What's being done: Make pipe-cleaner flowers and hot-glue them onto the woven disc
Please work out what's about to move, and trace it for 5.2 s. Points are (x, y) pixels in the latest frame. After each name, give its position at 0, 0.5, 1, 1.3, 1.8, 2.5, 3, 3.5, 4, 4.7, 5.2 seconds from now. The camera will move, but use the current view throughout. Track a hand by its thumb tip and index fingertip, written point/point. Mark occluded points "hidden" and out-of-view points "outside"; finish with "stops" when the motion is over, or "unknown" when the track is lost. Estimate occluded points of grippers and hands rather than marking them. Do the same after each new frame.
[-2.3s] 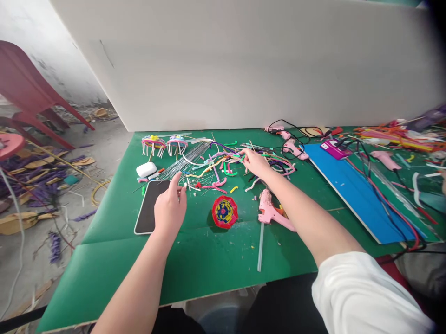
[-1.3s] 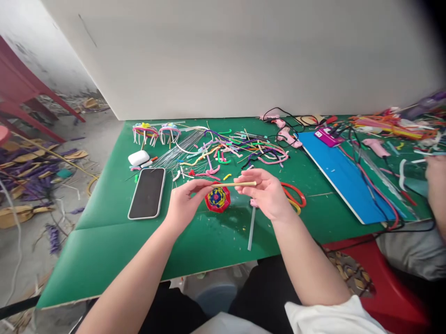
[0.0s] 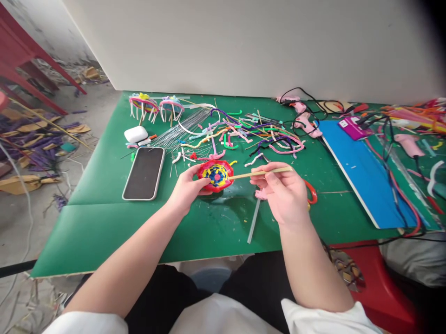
thin wooden stick: (259, 173) (248, 189) (232, 182) (233, 179) (234, 189) (259, 185) (287, 200) (244, 192) (239, 196) (261, 195) (235, 192)
pink hot glue gun: (261, 192) (261, 192) (261, 192) (261, 192) (261, 192) (261, 192) (261, 192) (261, 192) (261, 192) (261, 192) (267, 184)
left hand: (214, 178)/(210, 166) (211, 174)/(208, 166) (220, 183)/(219, 167) (220, 183)/(220, 168) (220, 183)/(221, 170) (219, 179)/(214, 170) (219, 177)/(213, 169) (222, 182)/(219, 171) (219, 184)/(220, 174) (219, 181)/(218, 171) (215, 176)/(210, 169)
right hand: (265, 173)/(263, 171) (250, 193)/(244, 190) (233, 188)/(224, 181) (232, 187)/(225, 179) (229, 191)/(222, 180) (244, 183)/(235, 180) (294, 185)/(262, 184) (238, 189)/(229, 188) (231, 192)/(222, 189) (254, 186)/(242, 192) (261, 187)/(264, 182)

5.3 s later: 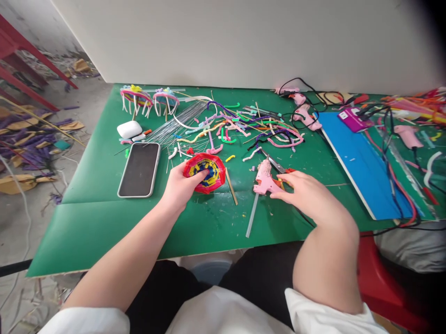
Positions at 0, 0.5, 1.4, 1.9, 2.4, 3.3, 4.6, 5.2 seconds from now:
red-rimmed woven pipe-cleaner disc: (206, 173) (207, 170) (212, 169) (212, 169) (213, 169) (213, 169) (208, 169) (205, 165)
pink hot glue gun: (267, 181) (279, 175) (240, 199) (240, 198) (239, 198) (238, 198) (247, 198) (262, 174)
right hand: (269, 192)/(273, 183) (280, 191)/(277, 180) (250, 212)/(240, 203) (250, 212)/(241, 204) (250, 211)/(241, 204) (250, 211)/(242, 204) (261, 211)/(250, 193) (266, 182)/(266, 171)

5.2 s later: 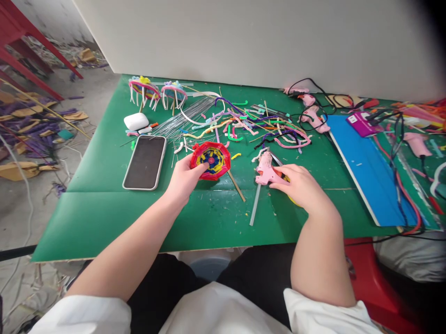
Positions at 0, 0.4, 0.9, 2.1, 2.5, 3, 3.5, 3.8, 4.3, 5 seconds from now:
red-rimmed woven pipe-cleaner disc: (211, 161) (208, 158) (217, 164) (233, 175) (232, 174) (231, 175) (230, 175) (230, 176) (228, 173) (220, 165)
thin wooden stick: (236, 186) (236, 183) (264, 179) (257, 199) (259, 198) (260, 197) (260, 197) (259, 199) (259, 198) (242, 187)
left hand: (212, 163)/(210, 156) (209, 162)/(207, 154) (217, 167)/(215, 159) (228, 181)/(228, 171) (228, 180)/(228, 171) (226, 181)/(228, 172) (224, 181)/(226, 174) (223, 181)/(225, 174) (219, 178)/(223, 165) (210, 172)/(216, 157)
right hand: (271, 182)/(272, 171) (237, 183)/(242, 182) (251, 182)/(252, 179) (242, 193)/(237, 193) (242, 193)/(241, 192) (242, 190)/(240, 191) (240, 191)/(241, 193) (238, 192)/(238, 193) (238, 191)/(238, 188) (236, 196)/(233, 188)

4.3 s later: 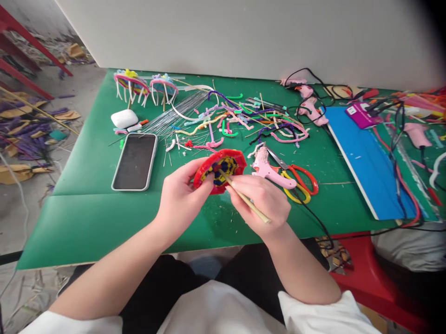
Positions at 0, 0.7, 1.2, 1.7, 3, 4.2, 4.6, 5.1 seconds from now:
red-rimmed woven pipe-cleaner disc: (220, 171) (212, 163) (214, 166) (215, 169) (225, 200) (222, 194) (220, 184) (213, 167)
thin wooden stick: (247, 200) (231, 188) (223, 179) (222, 183) hidden hidden (238, 207) (221, 179)
left hand: (210, 177)/(215, 163) (201, 171)/(207, 154) (198, 174)/(208, 147) (201, 172)/(212, 154) (210, 200)/(219, 172) (215, 193)/(218, 169) (206, 182)/(217, 160) (202, 178)/(205, 145)
right hand: (230, 190)/(229, 188) (229, 195)/(224, 188) (223, 185)/(221, 184) (221, 188)/(218, 187) (227, 208)/(215, 204) (228, 202)/(222, 210) (226, 195)/(220, 200) (220, 184)/(217, 180)

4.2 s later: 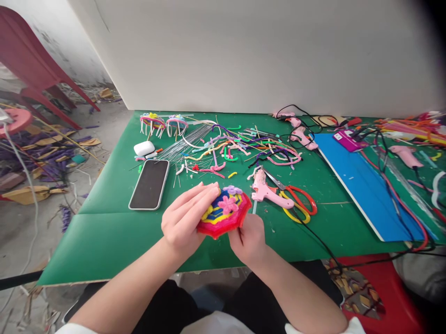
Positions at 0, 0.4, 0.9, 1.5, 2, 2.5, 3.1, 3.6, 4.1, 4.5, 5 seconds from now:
red-rimmed woven pipe-cleaner disc: (224, 211) (223, 202) (217, 188) (212, 188) (212, 188) (211, 188) (209, 186) (216, 191) (223, 198) (227, 196) (219, 202)
thin wooden stick: hidden (238, 223) (224, 199) (221, 202) (219, 202) (220, 206) (221, 207) (220, 206) hidden hidden hidden
left hand: (219, 210)/(221, 191) (211, 201)/(220, 184) (208, 198)/(210, 170) (206, 190)/(208, 183) (207, 190)/(209, 187) (207, 189)/(208, 186) (202, 188)/(206, 179) (204, 193)/(213, 180) (209, 200)/(213, 174) (196, 204)/(188, 163) (213, 231)/(205, 177)
right hand: (229, 219)/(225, 226) (228, 213)/(223, 217) (223, 203)/(220, 200) (224, 212)/(216, 201) (223, 212)/(216, 201) (219, 214)/(216, 199) (221, 214)/(215, 198) (217, 210)/(209, 205) (223, 211)/(217, 212) (229, 207)/(221, 204) (224, 211)/(218, 200)

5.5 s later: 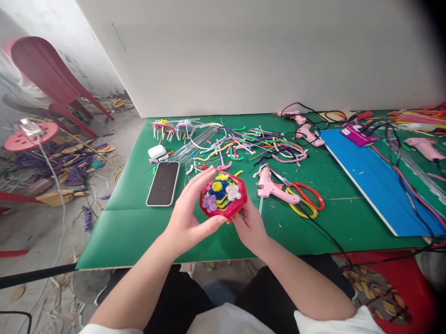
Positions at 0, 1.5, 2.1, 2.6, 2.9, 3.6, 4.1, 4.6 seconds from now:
red-rimmed woven pipe-cleaner disc: (224, 196) (230, 181) (235, 180) (237, 180) (237, 181) (234, 180) (236, 178) (220, 189)
left hand: (224, 217)/(216, 172) (178, 177)/(158, 156) (180, 180)/(158, 161) (169, 214)/(159, 200) (170, 214)/(162, 200) (142, 170)/(150, 164) (194, 195)/(206, 198) (215, 203)/(212, 178)
right hand: (228, 208)/(225, 201) (232, 199)/(233, 196) (237, 199)/(237, 195) (237, 199)/(240, 196) (238, 200)/(240, 197) (236, 199)/(236, 194) (237, 194)/(238, 190) (226, 201)/(225, 197)

